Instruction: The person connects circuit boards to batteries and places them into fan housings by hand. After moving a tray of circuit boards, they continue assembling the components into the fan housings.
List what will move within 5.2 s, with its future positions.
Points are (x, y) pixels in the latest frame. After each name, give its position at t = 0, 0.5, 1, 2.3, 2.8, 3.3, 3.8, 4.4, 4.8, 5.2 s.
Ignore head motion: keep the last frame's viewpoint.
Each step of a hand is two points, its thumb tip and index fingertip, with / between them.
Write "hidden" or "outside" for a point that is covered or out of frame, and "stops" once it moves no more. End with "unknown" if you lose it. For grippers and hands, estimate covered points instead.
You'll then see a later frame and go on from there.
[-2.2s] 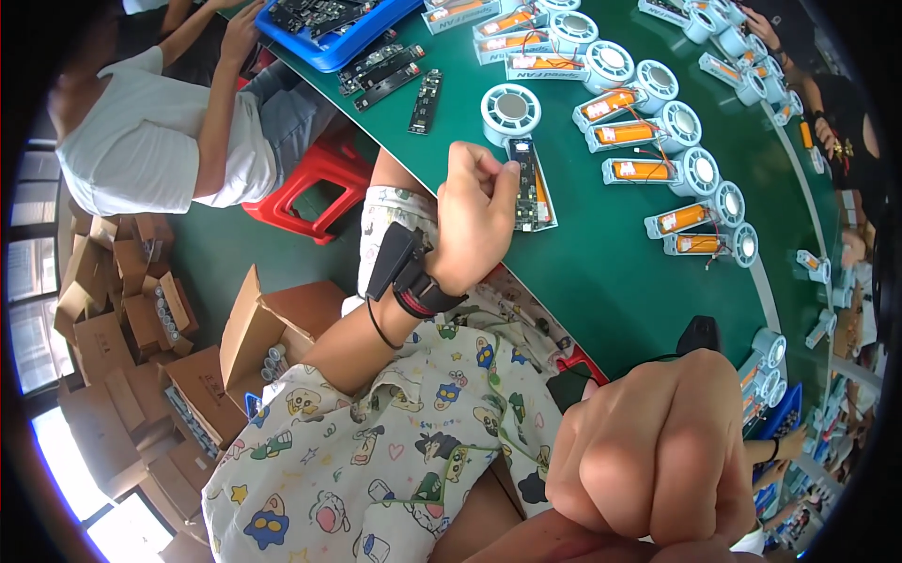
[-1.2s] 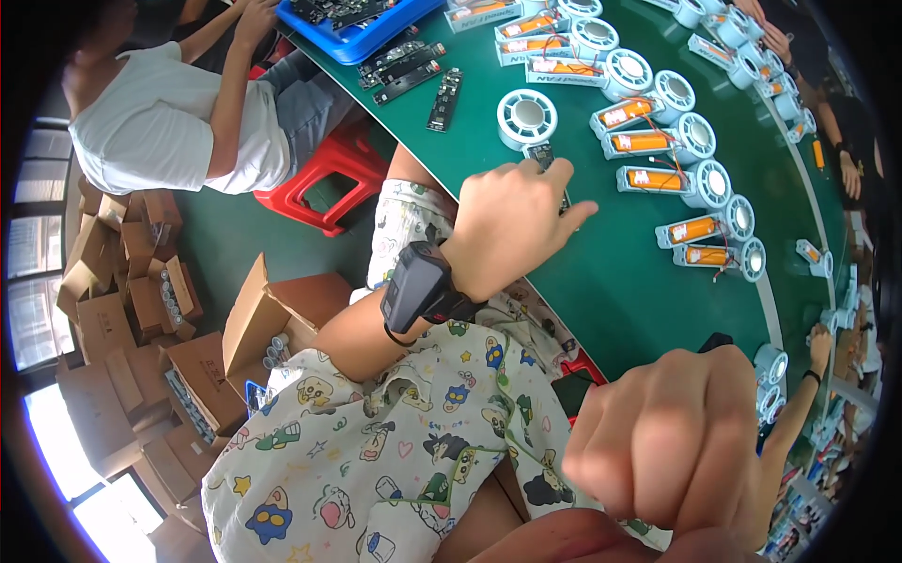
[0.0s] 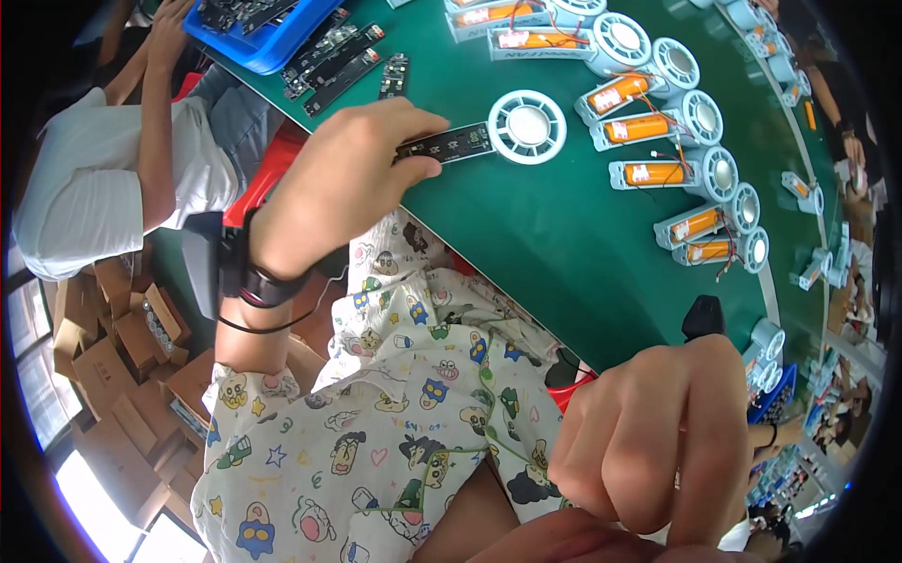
light blue fan housing with circuit board: (490, 137) (583, 127) (765, 70) (728, 82) (728, 82) (728, 82) (728, 82) hidden hidden hidden
light blue fan housing with orange battery: (722, 251) (722, 251) (722, 251) (711, 255) (529, 194) (473, 153) stops
narrow black circuit board: (393, 79) hidden hidden (497, 146) (450, 167) (431, 158) (441, 194) (437, 196) stops
left hand: (428, 164)/(436, 125) (492, 157)/(512, 114) (732, 58)/(733, 46) (469, 143)/(484, 136) (453, 194)/(448, 163) (448, 181)/(448, 158) (439, 203)/(461, 187) (446, 210)/(446, 165) (454, 211)/(452, 164) (450, 216)/(456, 185)
right hand: outside (698, 550)/(692, 536) (458, 269)/(472, 276) (763, 245)/(756, 236) (572, 121)/(573, 107) (486, 209)/(479, 184) (481, 195)/(481, 175) (486, 192)/(490, 179) (490, 193)/(494, 179) (485, 199)/(485, 177)

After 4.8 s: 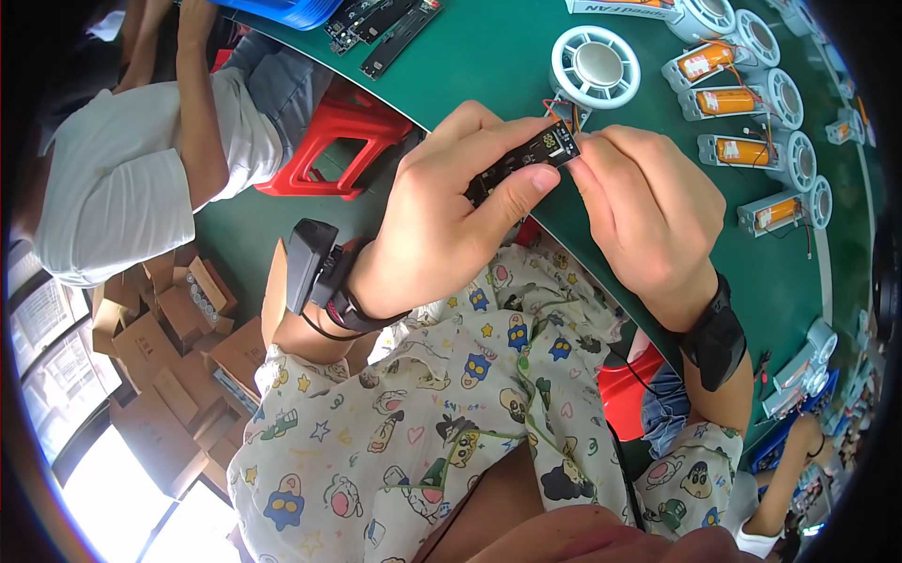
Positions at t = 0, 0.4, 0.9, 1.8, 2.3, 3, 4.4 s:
narrow black circuit board: (523, 160) (518, 166) (533, 134) (541, 127) (536, 123) (557, 129) (542, 126)
left hand: (547, 179)/(542, 125) (541, 184)/(544, 150) (550, 155)/(552, 110) (552, 149)/(556, 95) (542, 143)/(545, 85) (561, 154)/(565, 90) (551, 146)/(560, 88)
right hand: (585, 161)/(593, 145) (579, 167)/(584, 142) (595, 147)/(598, 118) (605, 144)/(604, 109) (615, 136)/(625, 107) (611, 142)/(609, 111) (609, 149)/(605, 113)

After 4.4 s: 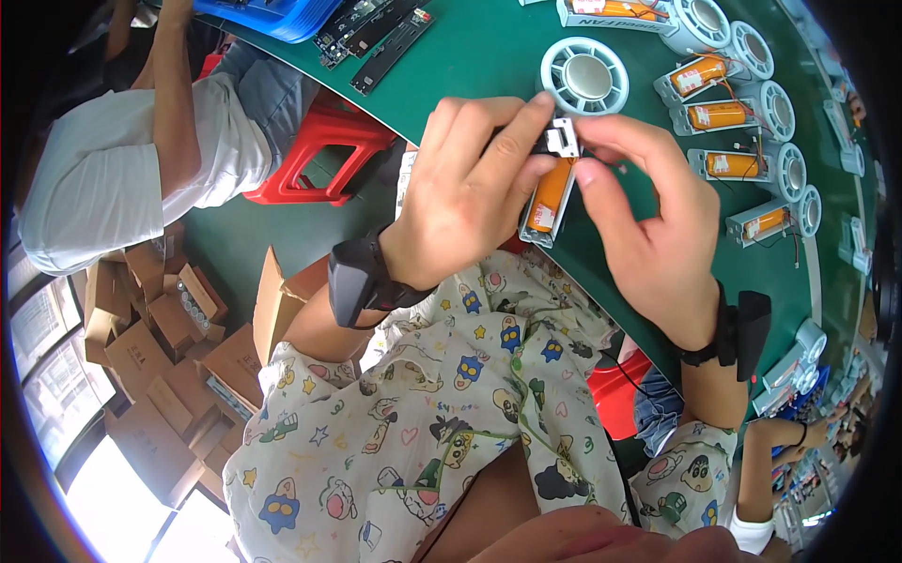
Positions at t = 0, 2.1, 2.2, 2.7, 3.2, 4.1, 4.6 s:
left hand: (541, 161)/(551, 103) (531, 172)/(574, 139) (527, 174)/(578, 144) (515, 169)/(566, 127) (546, 158)/(554, 129) (551, 164)/(549, 142) (559, 163)/(551, 142)
right hand: (600, 165)/(597, 130) (588, 166)/(605, 150) (590, 169)/(609, 154) (586, 168)/(612, 148) (575, 144)/(584, 127) (586, 153)/(590, 134) (605, 167)/(598, 143)

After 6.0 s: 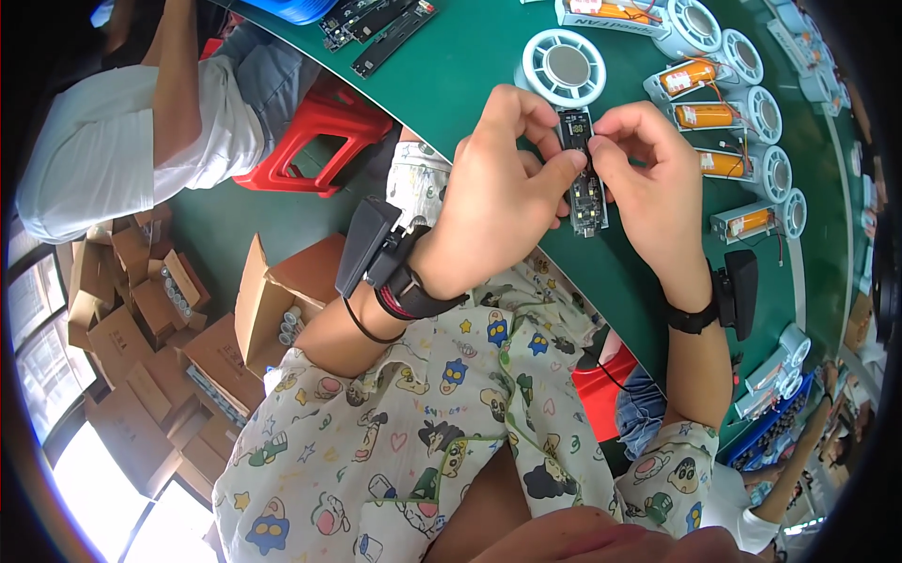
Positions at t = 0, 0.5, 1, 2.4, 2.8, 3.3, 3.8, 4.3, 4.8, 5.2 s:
light blue fan housing with orange battery: (575, 124) (573, 113) (570, 116) (785, 131) (784, 87) stops
light blue fan housing with orange battery: (761, 220) (761, 220) (761, 220) (761, 220) (730, 206) (521, 158) (542, 111) stops
narrow black circuit board: (582, 172) (584, 158) (578, 162) (772, 122) (769, 76) stops
narrow black circuit board: (393, 38) (393, 38) (393, 38) (393, 38) (393, 38) (393, 38) (411, 14) (469, 96) (482, 140) (490, 144)
left hand: (579, 152)/(551, 132) (582, 140)/(560, 148) (586, 177)/(553, 151) (783, 129)/(791, 127) (748, 220)/(758, 206) (584, 87)/(592, 51) (425, 30)/(412, 12) (480, 99)/(491, 70) (488, 125)/(507, 96) (494, 126)/(507, 90)
right hand: (595, 141)/(594, 130) (597, 132)/(594, 129) (589, 133)/(588, 134) (543, 142)/(549, 145) (532, 157)/(532, 131) (544, 192)/(545, 181) (585, 166)/(582, 149) (546, 132)/(526, 105) (525, 119)/(532, 101) (527, 115)/(534, 97)

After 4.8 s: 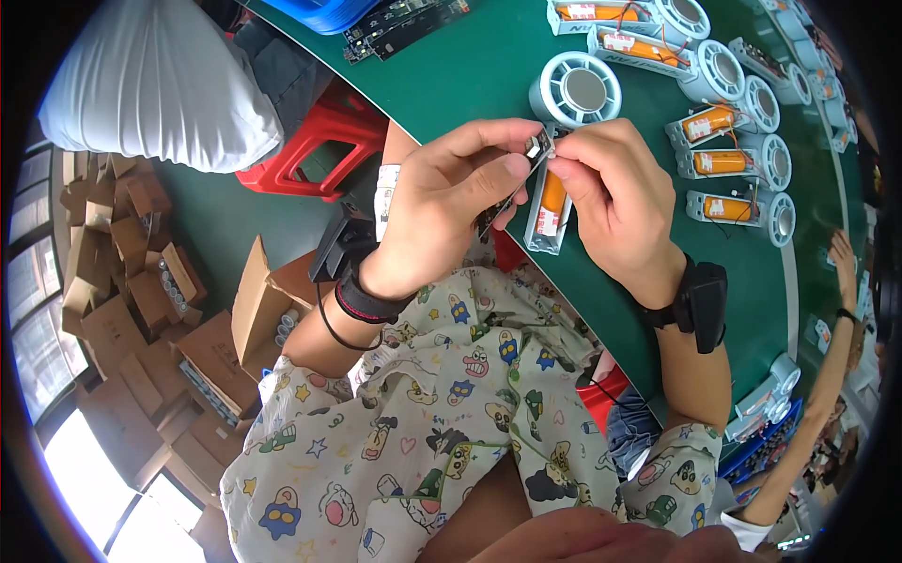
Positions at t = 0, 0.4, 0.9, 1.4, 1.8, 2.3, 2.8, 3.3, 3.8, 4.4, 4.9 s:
narrow black circuit board: (513, 180) (522, 185) (517, 195) (501, 195) (511, 191) (510, 202) (526, 184) (534, 187) (525, 187) stops
left hand: (518, 163)/(537, 132) (524, 164)/(538, 126) (516, 160)/(541, 131) (521, 164)/(540, 149) (530, 171)/(546, 162) (541, 213)/(538, 169) (539, 202)/(548, 158) (541, 202)/(555, 158) (545, 202)/(562, 156) (548, 203)/(557, 154) (546, 201)/(566, 170)
right hand: (554, 158)/(563, 142) (557, 154)/(566, 139) (555, 155)/(568, 140) (553, 167)/(564, 146) (565, 170)/(565, 148) (592, 190)/(599, 174) (574, 183)/(580, 174) (578, 190)/(582, 179) (585, 182)/(588, 172) (589, 181)/(586, 156) (588, 196)/(593, 168)

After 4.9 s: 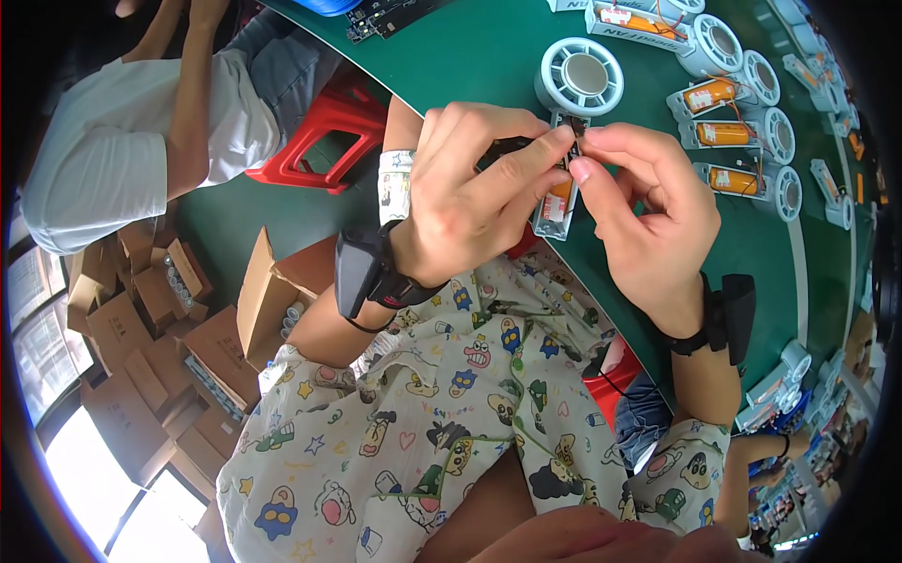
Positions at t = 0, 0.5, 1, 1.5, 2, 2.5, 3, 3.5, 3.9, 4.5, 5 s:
narrow black circuit board: (524, 146) (511, 165) (522, 164) (528, 161) (531, 150) (535, 156) (517, 138) (539, 143) (487, 157) (536, 146) (532, 149)
left hand: (545, 173)/(563, 137) (520, 180)/(531, 135) (531, 186)/(552, 143) (534, 181)/(551, 141) (541, 184)/(566, 150) (538, 186)/(579, 158) (539, 163)/(549, 120) (545, 159)/(556, 123) (491, 139)/(508, 109) (547, 163)/(544, 137) (557, 157)/(538, 128)
right hand: (587, 164)/(590, 134) (602, 155)/(591, 141) (582, 166)/(579, 158) (576, 171)/(580, 159) (583, 166)/(594, 157) (588, 180)/(612, 172) (584, 164)/(584, 145) (588, 160)/(583, 140) (537, 160)/(543, 151) (585, 170)/(586, 150) (590, 161)/(580, 129)

